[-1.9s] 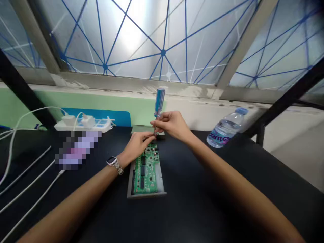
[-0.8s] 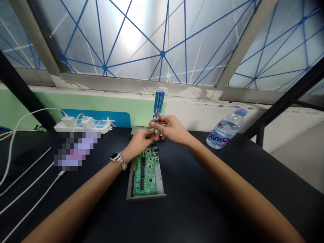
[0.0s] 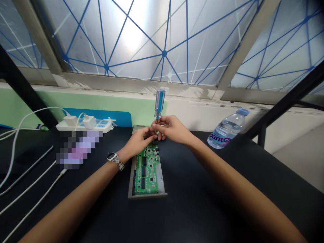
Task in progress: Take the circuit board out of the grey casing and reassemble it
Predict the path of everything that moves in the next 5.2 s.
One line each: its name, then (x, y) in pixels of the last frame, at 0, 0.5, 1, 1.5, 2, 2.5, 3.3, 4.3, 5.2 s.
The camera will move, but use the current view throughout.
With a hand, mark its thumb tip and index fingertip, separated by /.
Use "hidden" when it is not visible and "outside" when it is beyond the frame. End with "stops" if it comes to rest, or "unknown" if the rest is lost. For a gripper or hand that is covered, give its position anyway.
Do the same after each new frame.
blue-handled screwdriver: (158, 116) (159, 116) (156, 116) (154, 116) (156, 116) (157, 115) (158, 115) (183, 121) (187, 146)
left hand: (158, 137)/(158, 137) (159, 137)/(161, 136) (158, 136)/(158, 137) (158, 137)/(159, 137) (157, 136)/(158, 137) (157, 137)/(159, 136) (158, 138)/(159, 138) (142, 145)/(144, 144) (151, 157)/(152, 159)
right hand: (152, 127)/(153, 129) (152, 127)/(159, 127) (153, 126)/(152, 127) (153, 127)/(156, 127) (153, 127)/(152, 126) (154, 127)/(156, 128) (154, 127)/(158, 128) (171, 126)/(173, 128) (175, 148)/(181, 146)

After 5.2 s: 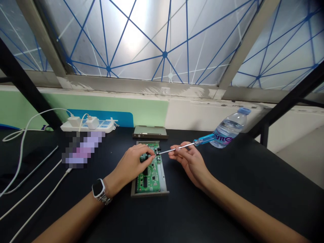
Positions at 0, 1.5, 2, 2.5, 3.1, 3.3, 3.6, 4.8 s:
blue-handled screwdriver: (188, 145) (184, 146) (182, 148) (185, 143) (157, 110) (157, 115) (157, 116) (156, 118)
grey casing with green circuit board: (149, 169) (149, 169) (149, 169) (153, 169) (164, 170) stops
small metal screw: (155, 155) (129, 139) (113, 152) stops
left hand: (153, 156)/(154, 158) (126, 140)/(126, 141) (113, 149)/(112, 150) (140, 151)/(146, 141) (155, 136)/(158, 135) (155, 139)/(157, 139) (155, 140)/(158, 140) (152, 148)/(154, 139)
right hand: (177, 147)/(183, 146) (179, 145)/(182, 146) (175, 148)/(178, 150) (177, 144)/(180, 146) (151, 125)/(153, 125) (151, 130)/(153, 129) (153, 131)/(153, 131) (153, 117)/(161, 123)

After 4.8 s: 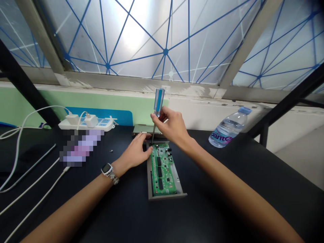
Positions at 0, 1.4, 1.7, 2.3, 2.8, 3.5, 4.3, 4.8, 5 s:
left hand: (152, 147)/(153, 138) (155, 136)/(157, 135) (155, 136)/(157, 134) (155, 136)/(156, 136) (156, 136)/(158, 136) (157, 135)/(155, 138) (155, 136)/(155, 134) (158, 136)/(157, 141) (157, 137)/(159, 137)
right hand: (153, 116)/(161, 122) (151, 115)/(164, 119) (151, 114)/(161, 122) (150, 114)/(160, 120) (149, 124)/(153, 124) (147, 129)/(148, 129) (152, 128)/(153, 126) (148, 127)/(150, 128) (152, 126)/(156, 126)

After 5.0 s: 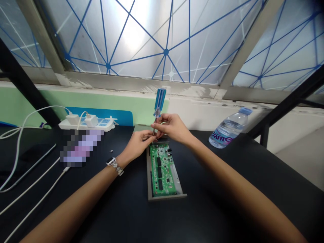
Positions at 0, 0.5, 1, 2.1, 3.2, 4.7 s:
blue-handled screwdriver: (157, 115) (156, 116) (155, 115) (154, 116) (189, 129) (190, 147)
left hand: (158, 137)/(159, 137) (156, 137)/(156, 137) (156, 137)/(157, 136) (155, 137)/(155, 138) (151, 150)/(153, 147) (153, 153)/(154, 154)
right hand: (152, 127)/(156, 126) (149, 128)/(150, 125) (151, 128)/(156, 125) (149, 127)/(150, 127) (177, 133)/(182, 133) (183, 147)/(185, 143)

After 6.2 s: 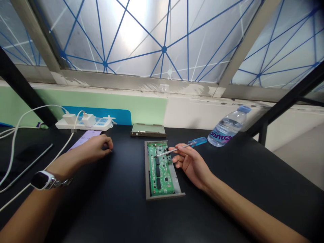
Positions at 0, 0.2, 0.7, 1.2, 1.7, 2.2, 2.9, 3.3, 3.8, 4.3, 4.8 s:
blue-handled screwdriver: (182, 147) (181, 148) (179, 150) (180, 149) (187, 145) (213, 131) (184, 115) (157, 112) (161, 114) stops
left hand: (110, 151)/(111, 150) (109, 152)/(112, 148) (115, 156)/(120, 151) (116, 153)/(118, 154) (141, 168)/(151, 160) (174, 164)/(171, 168) (153, 143)/(157, 144) (153, 141)/(156, 137) (158, 137)/(161, 138) stops
right hand: (178, 146)/(178, 148) (178, 147)/(178, 148) (177, 148)/(177, 150) (176, 149)/(176, 150) (181, 143)/(183, 145) (205, 128)/(206, 130) (170, 123)/(172, 125) (155, 124)/(153, 125) (158, 126)/(155, 126) stops

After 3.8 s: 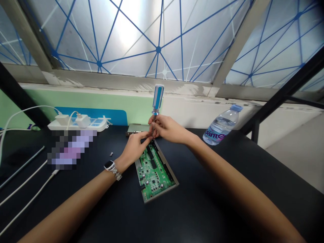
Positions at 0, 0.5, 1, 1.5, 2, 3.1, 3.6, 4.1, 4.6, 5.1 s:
left hand: (153, 137)/(157, 138) (152, 137)/(156, 137) (152, 137)/(155, 137) (153, 138)/(153, 139) (153, 138)/(153, 138) (144, 141)/(150, 140) (153, 135)/(158, 133) (155, 135)/(157, 134) (156, 134)/(156, 136) (160, 134)/(160, 139)
right hand: (152, 125)/(150, 126) (153, 126)/(149, 126) (152, 124)/(149, 125) (151, 127)/(147, 125) (149, 113)/(161, 118) (151, 115)/(156, 120) (153, 115)/(151, 119) (149, 125)/(154, 128) (149, 125)/(151, 127) (148, 126)/(150, 125)

